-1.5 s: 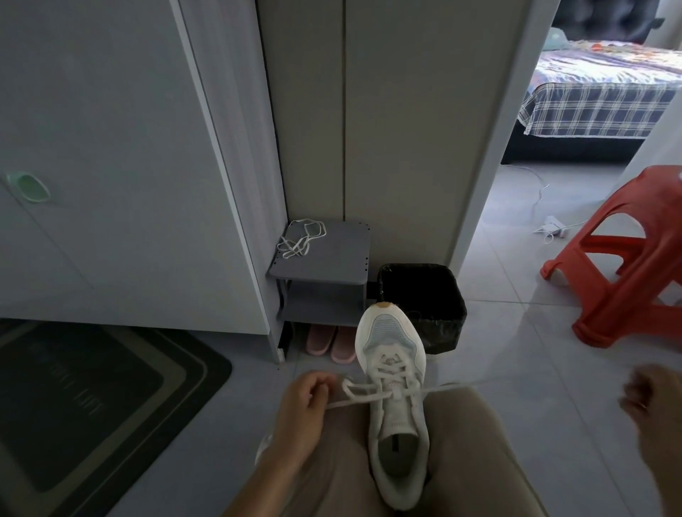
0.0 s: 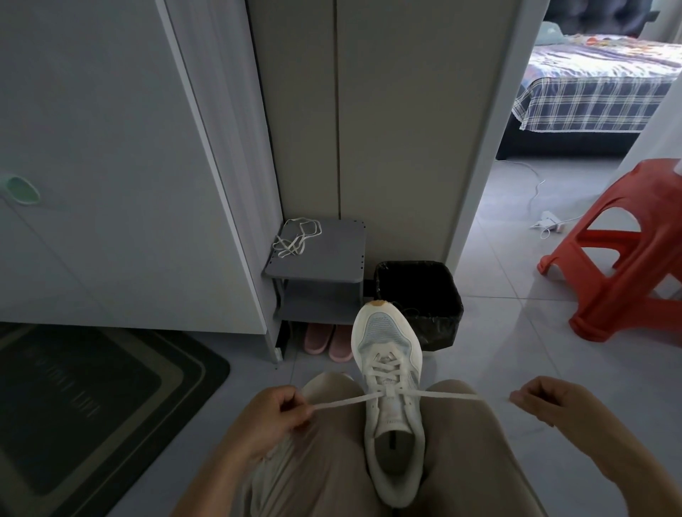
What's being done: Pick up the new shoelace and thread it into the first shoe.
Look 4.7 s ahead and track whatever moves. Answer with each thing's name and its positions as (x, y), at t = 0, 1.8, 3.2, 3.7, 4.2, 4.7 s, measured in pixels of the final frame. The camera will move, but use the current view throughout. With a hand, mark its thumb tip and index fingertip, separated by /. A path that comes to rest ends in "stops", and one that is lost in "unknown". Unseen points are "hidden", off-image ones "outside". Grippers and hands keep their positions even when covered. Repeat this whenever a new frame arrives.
white shoelace: (392, 390) (395, 388) (399, 368) (389, 371) (413, 349) (400, 369)
left hand: (313, 407)/(312, 414) (379, 404)/(368, 401) (385, 361)/(391, 364) (345, 349)/(350, 357) (436, 336)/(430, 335) (389, 395)/(377, 395)
right hand: (505, 396)/(525, 415) (660, 113)/(661, 94) (408, 326)/(390, 331) (437, 357)/(422, 368) (393, 362)/(394, 359) (394, 396)/(390, 391)

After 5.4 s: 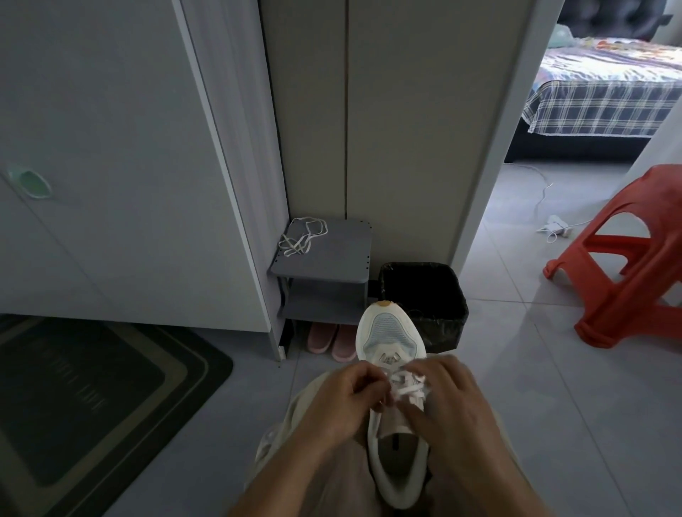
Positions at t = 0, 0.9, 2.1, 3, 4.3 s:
white shoelace: (405, 386) (390, 373) (377, 382) (386, 390) (396, 388)
left hand: (388, 381)/(393, 387) (383, 396)/(384, 390) (347, 385)/(350, 389) (347, 399)/(341, 417) (361, 384)/(363, 372)
right hand: (385, 408)/(396, 371) (381, 401)/(384, 397) (387, 380)/(378, 363) (415, 404)/(417, 402) (426, 403)/(428, 410)

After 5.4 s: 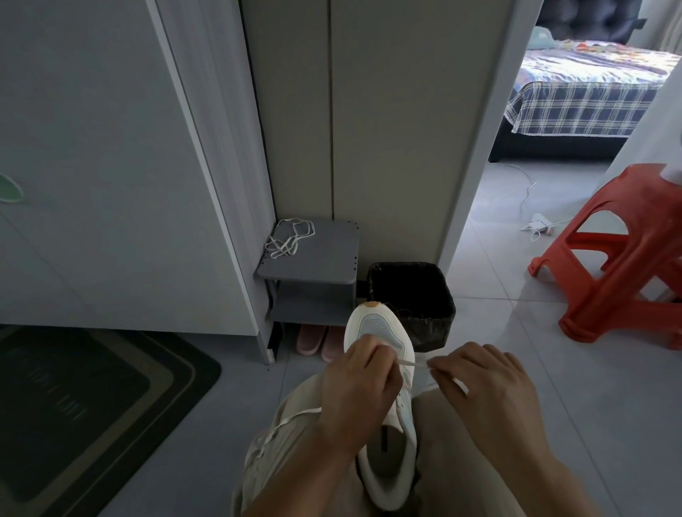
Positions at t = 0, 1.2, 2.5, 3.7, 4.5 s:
white shoelace: (413, 366) (373, 366) (382, 372) (400, 378) (383, 386)
left hand: (393, 358)/(388, 367) (342, 344)/(347, 346) (387, 382)/(387, 383) (399, 374)/(401, 362) (368, 392)/(366, 394)
right hand: (433, 373)/(430, 368) (419, 346)/(413, 350) (392, 392)/(400, 397) (431, 388)/(427, 393) (406, 394)/(403, 396)

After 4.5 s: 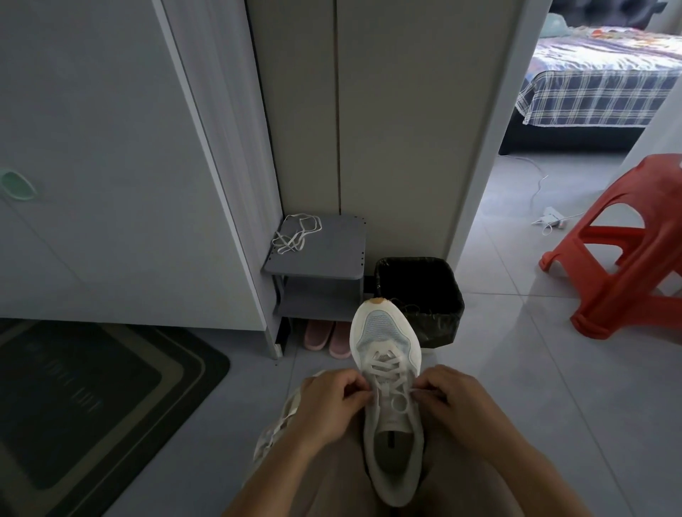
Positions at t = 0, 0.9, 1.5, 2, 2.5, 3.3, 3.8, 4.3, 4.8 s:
white shoelace: (390, 382) (392, 374) (394, 367) (388, 376) (389, 376) (413, 363) (387, 369) (399, 377) (381, 370)
left hand: (375, 388)/(373, 390) (386, 382)/(387, 375) (406, 378)/(399, 369) (366, 381)/(366, 383) (374, 391)/(367, 397) (400, 354)/(400, 361) (338, 363)/(341, 367) (384, 417)/(376, 411) (360, 406)/(370, 394)
right hand: (414, 390)/(410, 392) (409, 401)/(403, 398) (408, 380)/(404, 382) (407, 384)/(411, 392) (409, 388)/(416, 403) (453, 367)/(456, 389) (591, 365)/(574, 373) (605, 277)/(578, 273) (375, 392)/(370, 394)

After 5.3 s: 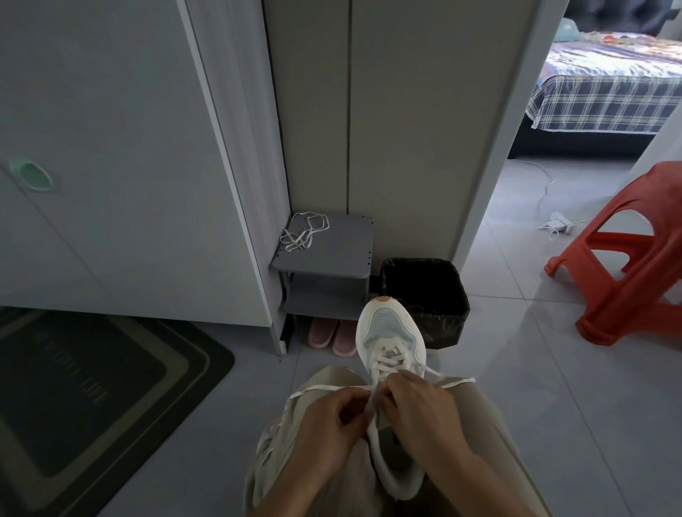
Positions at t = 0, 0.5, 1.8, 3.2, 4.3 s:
left hand: (370, 405)/(379, 393) (363, 399)/(374, 389) (381, 396)/(386, 396) (375, 379)/(377, 390) (400, 315)/(420, 298)
right hand: (378, 377)/(374, 384) (373, 402)/(377, 413) (404, 374)/(401, 380) (385, 374)/(383, 380) (394, 323)/(394, 334)

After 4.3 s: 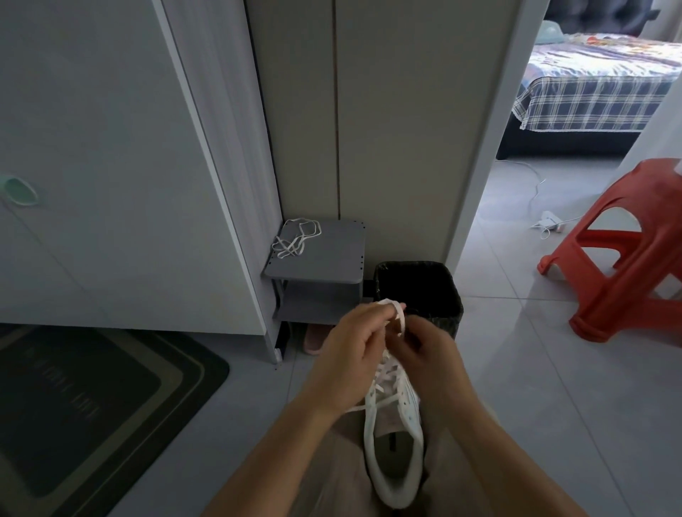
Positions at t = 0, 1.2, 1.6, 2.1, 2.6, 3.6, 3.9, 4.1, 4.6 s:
white shoelace: (387, 368) (382, 386) (386, 374) (388, 378) (384, 378) (381, 375) (383, 373) (385, 367) (387, 388)
left hand: (388, 322)/(408, 304) (330, 360)/(324, 326) (374, 362)/(381, 365) (385, 370)/(391, 377) (390, 392)/(390, 392) (408, 391)/(408, 389) (406, 389)/(410, 385) (406, 386)/(406, 378) (345, 401)/(339, 391)
right hand: (383, 329)/(383, 340) (430, 368)/(424, 360) (413, 357)/(411, 351) (389, 377)/(385, 375) (385, 396)/(380, 391) (412, 400)/(410, 405) (413, 395)/(411, 401) (439, 386)/(436, 392) (540, 418)/(540, 418)

